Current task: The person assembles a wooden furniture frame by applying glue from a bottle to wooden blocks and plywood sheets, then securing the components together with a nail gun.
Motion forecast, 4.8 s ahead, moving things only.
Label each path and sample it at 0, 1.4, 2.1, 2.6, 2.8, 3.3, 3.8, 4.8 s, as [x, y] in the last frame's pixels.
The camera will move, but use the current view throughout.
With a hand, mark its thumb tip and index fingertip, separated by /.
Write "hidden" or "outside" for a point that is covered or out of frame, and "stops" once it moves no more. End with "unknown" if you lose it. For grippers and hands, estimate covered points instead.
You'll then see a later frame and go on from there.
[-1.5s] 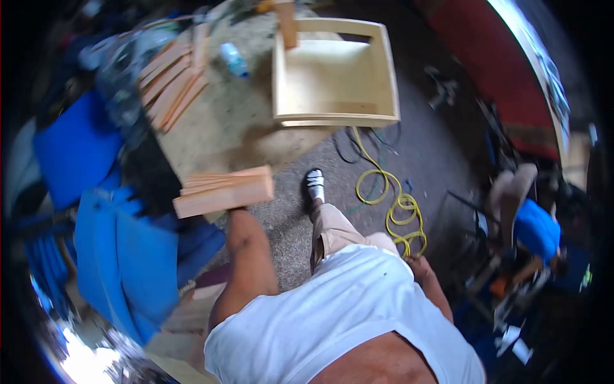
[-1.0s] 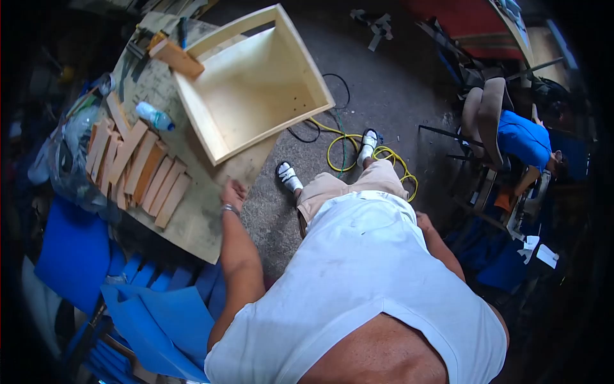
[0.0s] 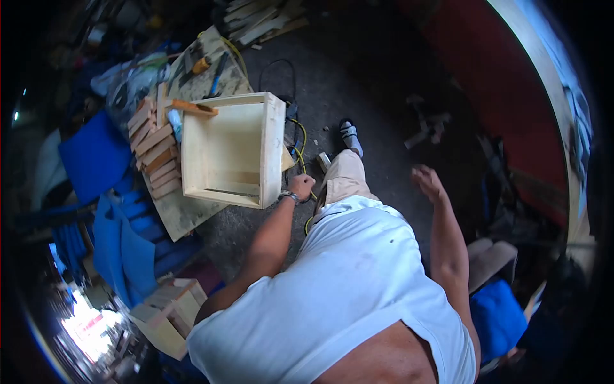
left hand: [314, 182]/[311, 182] [339, 85]/[343, 89] [266, 71]/[269, 77] [326, 78]/[330, 80] [318, 34]/[324, 37] [277, 58]/[287, 62] [230, 105]/[238, 116] [240, 88]/[247, 97]
right hand: [416, 171]/[415, 171] outside outside [236, 16]/[237, 17] [217, 25]/[219, 26] [222, 21]/[221, 19] [215, 14]/[218, 16] [202, 46]/[192, 51]

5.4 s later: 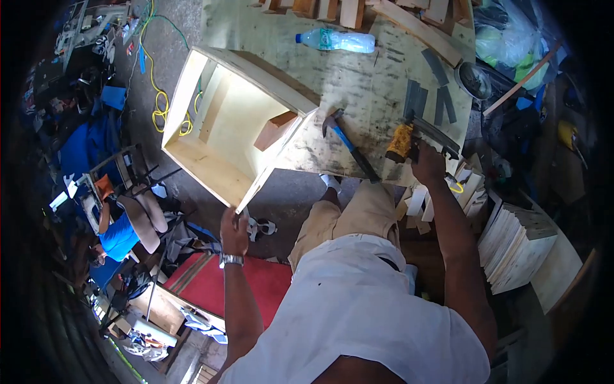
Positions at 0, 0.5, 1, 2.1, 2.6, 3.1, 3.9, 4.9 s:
plywood box frame: [235, 125] [226, 131] [235, 136] [227, 127] [241, 124] [241, 124] [214, 110] [201, 111]
yellow nail gun: [413, 142] [428, 171] [413, 184] [423, 144] [406, 158] [411, 156] [419, 152] [419, 152]
left hand: [245, 217]/[235, 208] [275, 144]/[262, 127] [282, 156]/[271, 151] [215, 184]/[215, 177] [176, 160]/[185, 158] [198, 161]/[198, 154] [230, 174]/[235, 170] [140, 183]/[147, 174]
right hand: [416, 162]/[421, 145] [417, 192]/[431, 180] [411, 208]/[423, 190] [418, 171]/[429, 146] [317, 169]/[338, 148] [238, 152]/[280, 135] [97, 149]/[84, 120] [311, 113]/[317, 80]

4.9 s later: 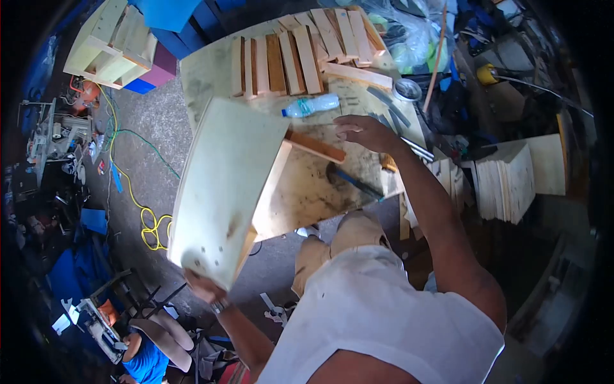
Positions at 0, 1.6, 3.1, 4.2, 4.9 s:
plastic glue bottle: [312, 106] [427, 179] [529, 245] [435, 222] [485, 277]
single wooden block: hidden [308, 68] [305, 375] [315, 349] [308, 327]
left hand: [187, 266]/[190, 257] [327, 90]/[320, 97] [303, 376]/[300, 378] [308, 362]/[302, 355] [304, 348]/[300, 336]
right hand: [344, 140]/[336, 122] [432, 178]/[435, 168] [525, 257]/[523, 248] [443, 232]/[440, 199] [495, 279]/[500, 266]

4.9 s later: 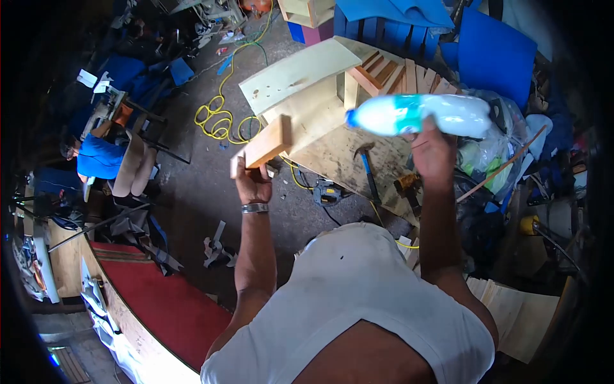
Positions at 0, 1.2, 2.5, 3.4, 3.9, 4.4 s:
plastic glue bottle: [419, 115] [342, 87] [361, 110] [345, 116] [348, 129] [365, 137]
single wooden block: [262, 147] [291, 166] [300, 164] [297, 169] [292, 171] [292, 172]
left hand: [239, 157]/[248, 151] [271, 176]/[276, 171] [281, 180]/[287, 174] [274, 182]/[281, 176] [270, 186]/[276, 180] [268, 182]/[275, 176]
right hand: [429, 120]/[430, 98] [311, 119]/[314, 95] [314, 122]/[317, 108] [328, 120]/[326, 111] [323, 135]/[325, 116] [370, 132]/[362, 116]

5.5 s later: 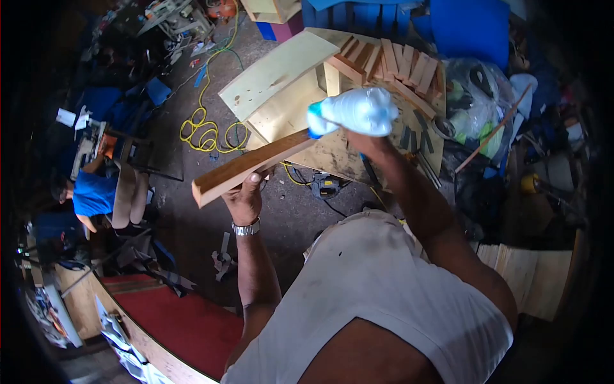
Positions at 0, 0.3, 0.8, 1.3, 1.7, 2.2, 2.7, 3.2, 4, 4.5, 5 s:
plastic glue bottle: [353, 113] [338, 123] [340, 111] [393, 147] [387, 141] [396, 124] stops
single wooden block: [254, 166] [277, 156] [251, 180] [258, 143] [391, 40] [336, 58] [324, 86] [326, 93] [327, 85] [328, 82] [330, 79]
left hand: [254, 176]/[248, 160] [258, 170]/[253, 153] [251, 181]/[243, 166] [270, 179]/[262, 162] [330, 133]/[344, 119] [336, 120]/[343, 106] [331, 120]/[338, 107] [325, 111]/[315, 106] [328, 110]/[319, 102] [334, 114]/[320, 100] [335, 113]/[318, 100]
right hand: [369, 109]/[346, 93] [346, 117]/[341, 96] [329, 112]/[326, 101] [382, 141]/[383, 143] [389, 129]/[385, 135] [398, 115]/[399, 120] [352, 116]/[348, 121] [353, 122]/[350, 124] [348, 121]/[349, 127] [343, 127]/[353, 116] [344, 125]/[353, 115]

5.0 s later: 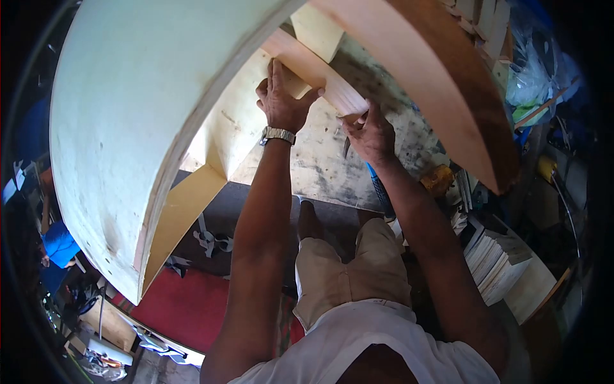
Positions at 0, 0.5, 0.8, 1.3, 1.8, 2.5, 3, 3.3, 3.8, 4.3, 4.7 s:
plywood box frame: [178, 125] [178, 125] [178, 125] [178, 125] [178, 125] [178, 125] [178, 125] [178, 125] [178, 125] [182, 102] [173, 81]
single wooden block: [317, 74] [531, 24] outside outside outside outside outside outside [447, 2] [394, 127] [337, 190]
left hand: [322, 95]/[277, 61] [329, 92]/[293, 59] [338, 98]/[294, 71] [349, 91]/[300, 80] [341, 87]/[295, 75] [330, 98]/[289, 93] [333, 97]/[293, 79] [315, 100]/[289, 85] [174, 271]/[161, 270] [145, 263]/[138, 250] [86, 185]/[83, 177]
right hand: [342, 122]/[364, 100] [353, 131]/[376, 98] [359, 124]/[376, 92] [353, 125]/[369, 95] [353, 122]/[370, 91] [351, 122]/[369, 92] [359, 122]/[377, 87] [400, 74]/[409, 43] [537, 84]/[466, 48] unknown

